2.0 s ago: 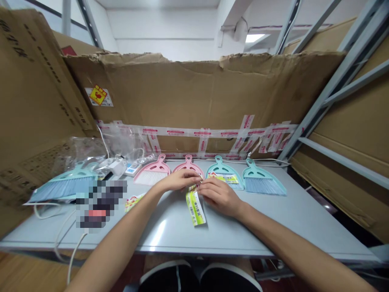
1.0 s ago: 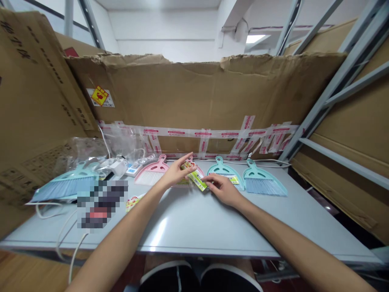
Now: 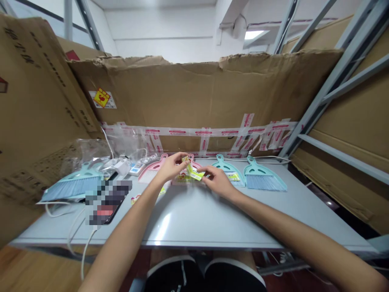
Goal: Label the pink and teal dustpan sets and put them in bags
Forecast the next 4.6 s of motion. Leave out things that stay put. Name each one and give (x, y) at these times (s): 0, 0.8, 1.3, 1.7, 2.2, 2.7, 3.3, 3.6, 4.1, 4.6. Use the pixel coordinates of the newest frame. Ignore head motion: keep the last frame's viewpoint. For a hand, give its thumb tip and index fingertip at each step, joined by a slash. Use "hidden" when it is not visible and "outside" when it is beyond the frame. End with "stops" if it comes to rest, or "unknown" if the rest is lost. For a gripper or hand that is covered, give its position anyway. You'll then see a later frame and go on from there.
yellow-green label card: (140, 198) (153, 191) (155, 189) (156, 189) (155, 189) (157, 187) (157, 185) (155, 186) (156, 179) (157, 178)
left hand: (189, 161)/(189, 159) (150, 179)/(150, 185) (149, 180)/(148, 187) (150, 181)/(147, 190) (148, 181)/(145, 190) (148, 181)/(146, 188) (148, 181)/(147, 178) (147, 179)/(146, 174) (147, 175)/(146, 172) (148, 174)/(147, 171)
right hand: (202, 177)/(196, 173) (165, 190)/(160, 191) (167, 185)/(163, 186) (168, 185)/(164, 185) (168, 184)/(163, 186) (169, 183)/(165, 184) (169, 182)/(168, 182) (168, 186)/(164, 187) (169, 183)/(166, 183) (169, 184)/(167, 183)

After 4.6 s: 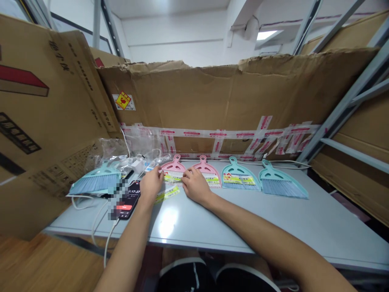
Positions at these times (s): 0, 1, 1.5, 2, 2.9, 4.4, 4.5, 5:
yellow-green label card: (167, 194) (167, 194) (167, 194) (167, 194) (167, 194) (216, 200) (219, 200) (219, 204)
left hand: (163, 173)/(161, 170) (163, 173)/(162, 169) (176, 181)/(179, 179) (177, 184)/(179, 175) (167, 175)/(171, 168) (169, 173)/(175, 170) (181, 172)/(188, 170) (225, 179)/(229, 179)

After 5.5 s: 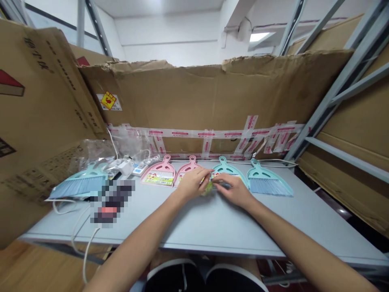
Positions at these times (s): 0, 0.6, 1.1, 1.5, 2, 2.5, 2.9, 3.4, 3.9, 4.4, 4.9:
yellow-green label card: (208, 187) (216, 171) (221, 178) (265, 191) (280, 198) (278, 199) (278, 196) stops
left hand: (209, 178)/(214, 173) (214, 177)/(211, 164) (219, 182)/(212, 169) (248, 193)/(245, 175) (265, 195)/(261, 179) (260, 189)/(258, 177) (264, 189)/(262, 177) (264, 191)/(262, 179) (265, 189)/(262, 179) (263, 186)/(262, 180) (259, 190)/(265, 189)
right hand: (214, 186)/(210, 184) (225, 167)/(224, 157) (228, 171)/(228, 171) (269, 186)/(267, 188) (287, 197)/(284, 198) (283, 198)/(282, 199) (275, 196)/(272, 190) (279, 191)/(279, 186) stops

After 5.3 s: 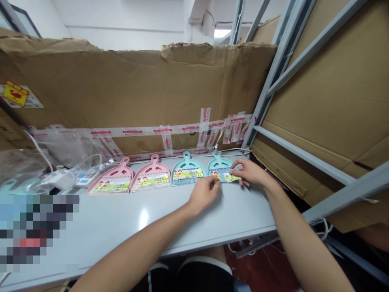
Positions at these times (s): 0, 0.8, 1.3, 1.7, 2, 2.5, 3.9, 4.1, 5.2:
clear plastic bag: hidden hidden hidden hidden hidden (57, 159) (75, 157) (74, 157) (157, 162)
left hand: (218, 183)/(222, 183) (223, 192)/(221, 181) (223, 193)/(224, 180) (227, 215)/(234, 212) (191, 198)/(206, 188) (144, 171)/(149, 165) (89, 163)/(96, 161) (92, 161)/(95, 161) (148, 168)/(156, 166)
right hand: (226, 173)/(232, 170) (228, 172)/(233, 168) (234, 165)/(237, 166) (240, 160)/(241, 161) (237, 159)/(238, 159) (191, 157)/(192, 157) (190, 165)/(193, 167) (189, 165)/(192, 168) (180, 168)/(181, 168)

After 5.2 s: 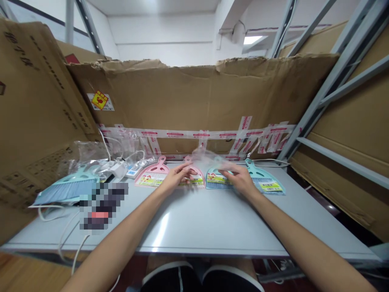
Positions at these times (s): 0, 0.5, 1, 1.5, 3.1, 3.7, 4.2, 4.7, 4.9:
clear plastic bag: (205, 162) (199, 172) (189, 168) (192, 172) hidden (199, 191) (196, 179) (197, 185) (197, 182)
teal dustpan and brush set: (219, 176) (219, 176) (221, 177) (234, 173) (233, 204) (222, 187) (216, 173) (221, 180) (218, 175)
left hand: (190, 167)/(193, 165) (192, 175)/(192, 167) (185, 169)/(182, 159) (184, 168)/(180, 159) unknown
right hand: (220, 171)/(219, 170) (228, 167)/(223, 159) (233, 169)/(229, 169) (242, 161)/(239, 162) (226, 179)/(229, 179) (230, 162)/(227, 165) (229, 167)/(225, 168) (225, 168)/(224, 170) (230, 161)/(225, 162)

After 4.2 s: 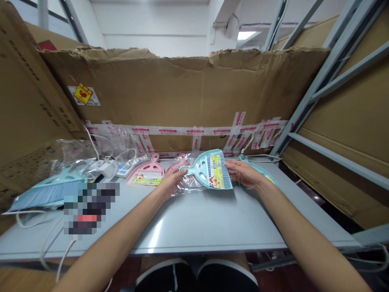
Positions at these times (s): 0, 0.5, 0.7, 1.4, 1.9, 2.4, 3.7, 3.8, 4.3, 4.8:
clear plastic bag: (190, 177) (190, 184) (191, 180) (191, 182) (195, 161) (194, 165) (189, 164) (189, 164) (190, 166) (192, 167)
teal dustpan and brush set: (210, 170) (215, 176) (213, 172) (205, 177) (203, 165) (199, 168) (193, 168) (193, 169) (195, 169) (194, 166)
left hand: (190, 169)/(189, 164) (193, 174)/(193, 166) (191, 171)/(190, 164) (172, 156)/(191, 162) (163, 157)/(188, 159) (180, 163)/(187, 162) (179, 163)/(186, 157) (180, 163)/(186, 157) (187, 167)/(191, 164) (195, 174)/(198, 172)
right hand: (223, 164)/(220, 165) (219, 165)/(218, 167) (224, 158)/(220, 158) (218, 169)/(217, 169) (219, 162)/(220, 164) (215, 163)/(215, 162) (209, 169)/(210, 169) stops

